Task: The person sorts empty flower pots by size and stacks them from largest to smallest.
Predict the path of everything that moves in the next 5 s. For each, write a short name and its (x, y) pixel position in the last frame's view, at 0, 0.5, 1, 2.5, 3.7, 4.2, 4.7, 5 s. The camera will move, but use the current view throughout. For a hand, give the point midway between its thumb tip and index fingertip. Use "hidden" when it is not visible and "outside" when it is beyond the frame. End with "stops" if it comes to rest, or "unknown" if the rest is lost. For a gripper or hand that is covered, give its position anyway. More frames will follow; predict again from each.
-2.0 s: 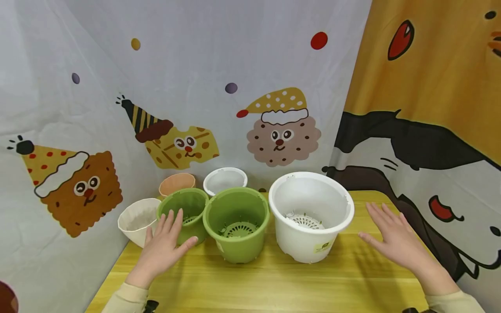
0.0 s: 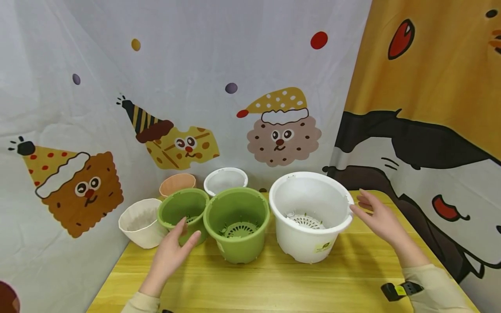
left hand: (191, 225) (192, 225) (193, 224) (207, 219) (211, 221) (210, 222) (206, 223) (205, 224)

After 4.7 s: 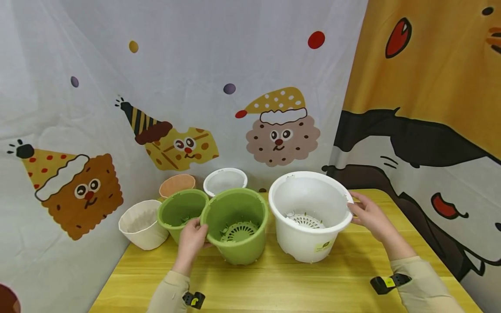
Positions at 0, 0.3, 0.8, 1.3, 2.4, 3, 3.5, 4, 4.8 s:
large green flower pot: (236, 226) (234, 226) (232, 227) (231, 227) (226, 218) (221, 205) (219, 195) (221, 183) (234, 167)
left hand: (206, 224) (205, 225) (202, 227) (201, 229) (190, 222) (184, 212) (182, 203) (184, 192) (197, 172)

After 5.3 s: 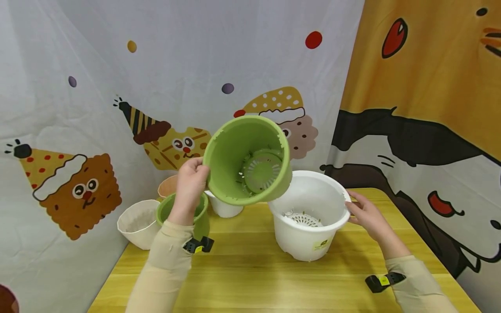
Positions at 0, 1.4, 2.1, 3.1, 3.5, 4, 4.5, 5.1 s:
large green flower pot: (248, 161) (287, 164) (299, 171) (308, 185) (310, 190) (310, 193) stops
left hand: (210, 164) (248, 159) (262, 165) (273, 174) (277, 179) (278, 183) (279, 185) (279, 189)

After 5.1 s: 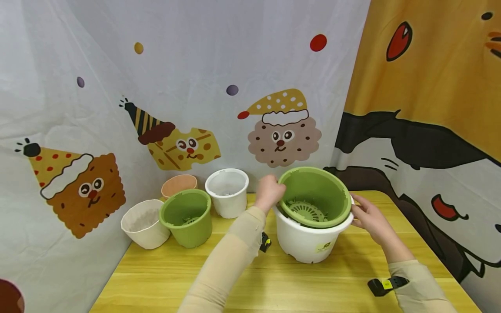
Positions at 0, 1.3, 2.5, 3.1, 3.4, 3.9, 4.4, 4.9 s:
left hand: (282, 190) (281, 185) (268, 188) (265, 192) (264, 194) (260, 199) (247, 202) (233, 200)

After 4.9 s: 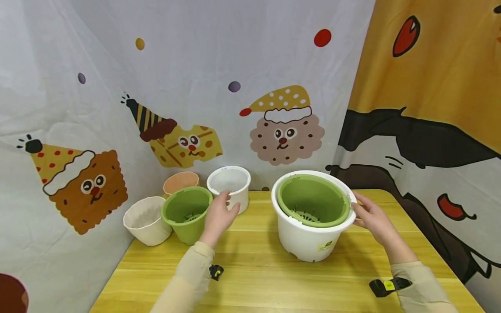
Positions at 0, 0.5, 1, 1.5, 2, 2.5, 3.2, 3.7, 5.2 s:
left hand: (235, 198) (217, 197) (210, 203) (205, 207) (201, 212) (201, 216) (201, 219) stops

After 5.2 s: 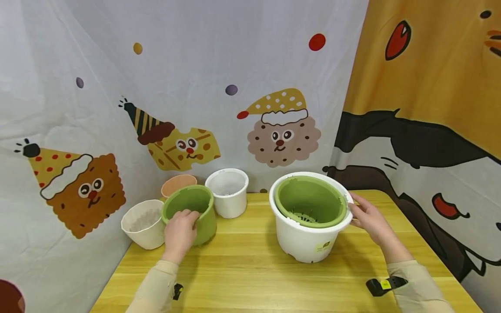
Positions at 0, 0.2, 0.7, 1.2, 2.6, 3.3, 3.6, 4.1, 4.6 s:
smaller green flower pot: (189, 215) (191, 213) (192, 210) (193, 206) (196, 198) (202, 190) (206, 187) (214, 182) (220, 178)
left hand: (196, 221) (197, 219) (198, 215) (198, 215) (199, 208) (205, 202) (208, 199) (216, 194) (221, 192)

